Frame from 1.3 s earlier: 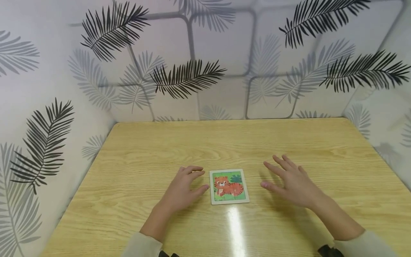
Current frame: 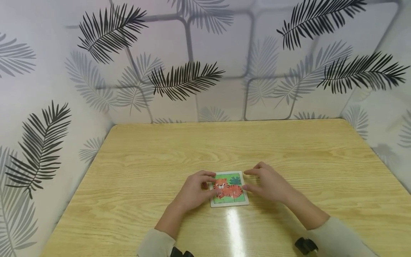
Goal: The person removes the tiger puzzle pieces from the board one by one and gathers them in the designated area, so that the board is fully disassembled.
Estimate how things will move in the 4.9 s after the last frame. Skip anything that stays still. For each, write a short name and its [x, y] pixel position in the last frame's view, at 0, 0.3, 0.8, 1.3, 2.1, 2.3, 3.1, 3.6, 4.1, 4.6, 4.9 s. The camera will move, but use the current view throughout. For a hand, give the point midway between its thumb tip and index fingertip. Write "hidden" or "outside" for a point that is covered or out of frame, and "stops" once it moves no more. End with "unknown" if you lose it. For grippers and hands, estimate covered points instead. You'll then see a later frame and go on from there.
right hand: [242, 176] [238, 175] [236, 175] [236, 176] [237, 176] [236, 177] [234, 176] [233, 177] [233, 176] stops

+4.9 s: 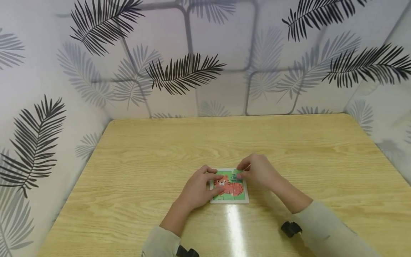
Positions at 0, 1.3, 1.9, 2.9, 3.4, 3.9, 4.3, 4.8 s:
green puzzle piece with teal leaf: [237, 174] [251, 171] [254, 173] [252, 173] stops
right hand: [235, 170] [251, 166] [253, 169] [253, 169] [253, 166] [251, 168] [250, 170] [248, 172]

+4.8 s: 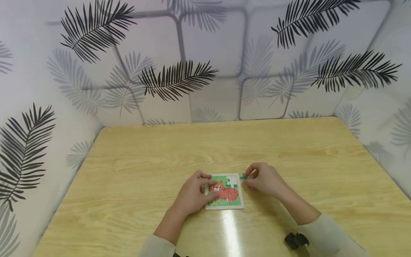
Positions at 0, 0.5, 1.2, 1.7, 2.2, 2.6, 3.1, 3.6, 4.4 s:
orange and teal puzzle piece: [232, 190] [232, 190] [232, 190] [232, 190] [232, 190] [232, 190] [232, 190] [235, 187] [242, 183]
right hand: [242, 176] [236, 179] [234, 185] [235, 185] [235, 182] [234, 181] [235, 181] [238, 180] [243, 176]

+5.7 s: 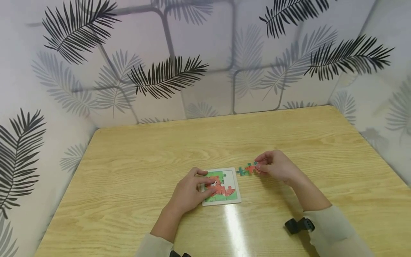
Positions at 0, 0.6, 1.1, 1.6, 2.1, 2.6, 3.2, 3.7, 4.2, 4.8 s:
right hand: [252, 161] [256, 161] [256, 163] [257, 163] [255, 163] [252, 161] [247, 164] [241, 169] [235, 179] [232, 184]

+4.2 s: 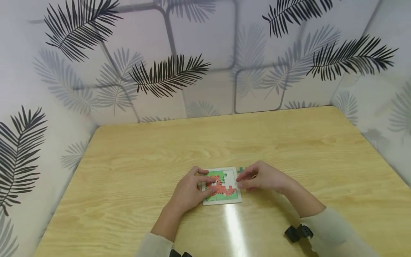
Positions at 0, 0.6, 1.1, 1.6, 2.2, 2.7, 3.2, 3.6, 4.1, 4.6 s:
orange and green puzzle piece: [231, 193] [231, 193] [232, 192] [232, 192] [232, 190] [234, 186] [237, 183] [239, 179] [246, 176] [253, 171]
right hand: [236, 179] [233, 184] [233, 186] [233, 185] [234, 184] [235, 178] [237, 176] [239, 172] [245, 169] [251, 166]

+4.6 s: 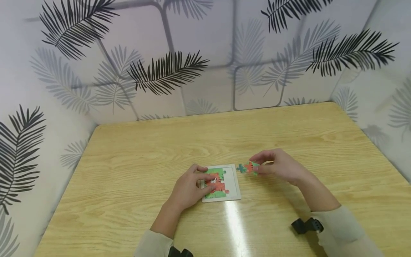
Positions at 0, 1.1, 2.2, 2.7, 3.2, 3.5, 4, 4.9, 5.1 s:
orange and green puzzle piece: [252, 168] [260, 162] [269, 162] [271, 163] [271, 163] [272, 163] [273, 164] hidden hidden
right hand: [250, 163] [256, 157] [265, 155] [267, 157] [268, 157] [267, 157] [267, 156] [261, 158] [258, 159]

